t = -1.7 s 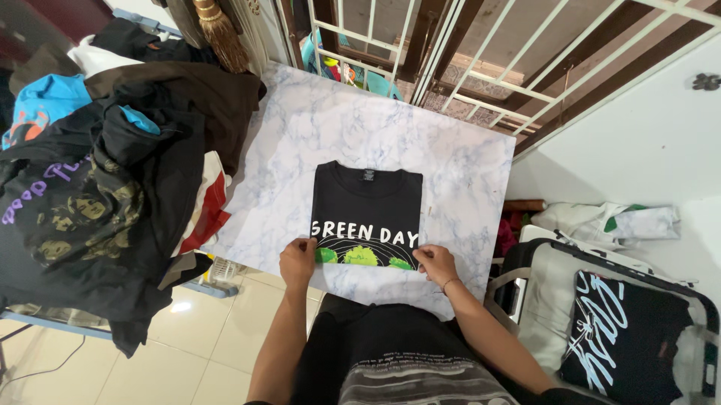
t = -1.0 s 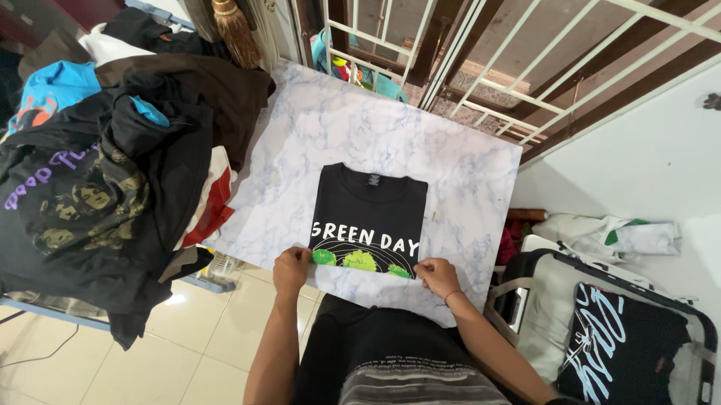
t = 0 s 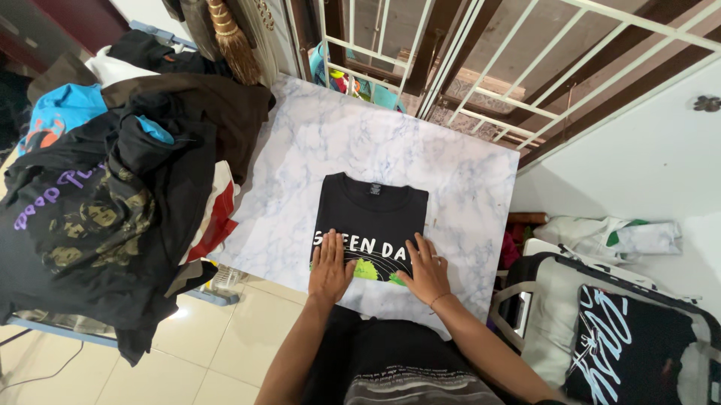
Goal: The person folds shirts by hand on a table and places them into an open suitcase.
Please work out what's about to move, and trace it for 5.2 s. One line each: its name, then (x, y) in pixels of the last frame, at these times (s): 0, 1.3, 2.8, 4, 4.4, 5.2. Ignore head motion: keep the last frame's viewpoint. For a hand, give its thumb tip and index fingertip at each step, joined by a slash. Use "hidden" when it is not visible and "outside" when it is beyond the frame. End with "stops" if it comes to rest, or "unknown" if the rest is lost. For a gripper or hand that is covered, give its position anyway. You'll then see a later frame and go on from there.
black Green Day T-shirt: (370, 230) (373, 230) (382, 232) (480, 281) (569, 325) (676, 402)
left hand: (352, 260)/(333, 234) (324, 222)/(323, 211) (339, 179)/(345, 177) (461, 200)/(466, 197) (559, 240)/(565, 235) (705, 314)/(712, 309)
right hand: (399, 274)/(410, 243) (408, 262)/(416, 256) (439, 262)/(439, 256) (543, 347)/(545, 343) outside/(638, 403) outside

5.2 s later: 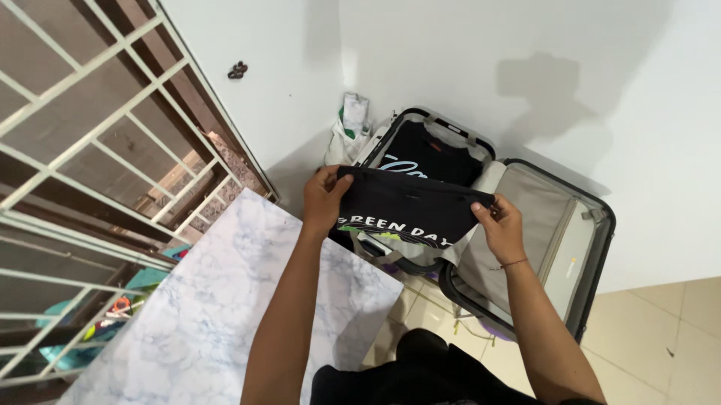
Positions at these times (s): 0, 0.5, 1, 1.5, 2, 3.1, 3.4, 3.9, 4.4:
black Green Day T-shirt: (408, 209) (414, 184) (407, 167) (409, 167) (408, 170) (401, 174) (401, 174) (411, 167) (411, 169)
left hand: (349, 178)/(348, 171) (365, 151)/(364, 146) (375, 127)/(372, 124) (388, 121)/(383, 117) (387, 121)/(382, 117) (398, 142)/(390, 123) (399, 141)/(392, 120) (386, 170)/(378, 154) (369, 183)/(361, 173)
right hand: (475, 205)/(474, 205) (472, 192)/(473, 193) (457, 171)/(458, 173) (454, 160)/(461, 153) (450, 160)/(458, 154) (406, 176)/(429, 160) (407, 175)/(429, 160) (393, 183)/(392, 183) (406, 204)/(414, 201)

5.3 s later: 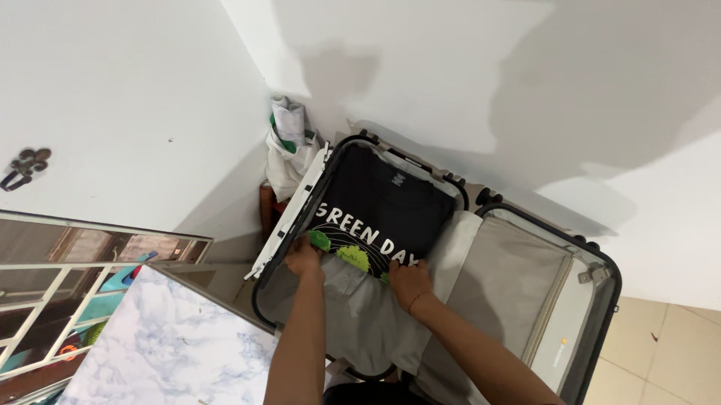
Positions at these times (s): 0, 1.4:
left hand: (306, 234)/(305, 236) (324, 236)/(318, 240)

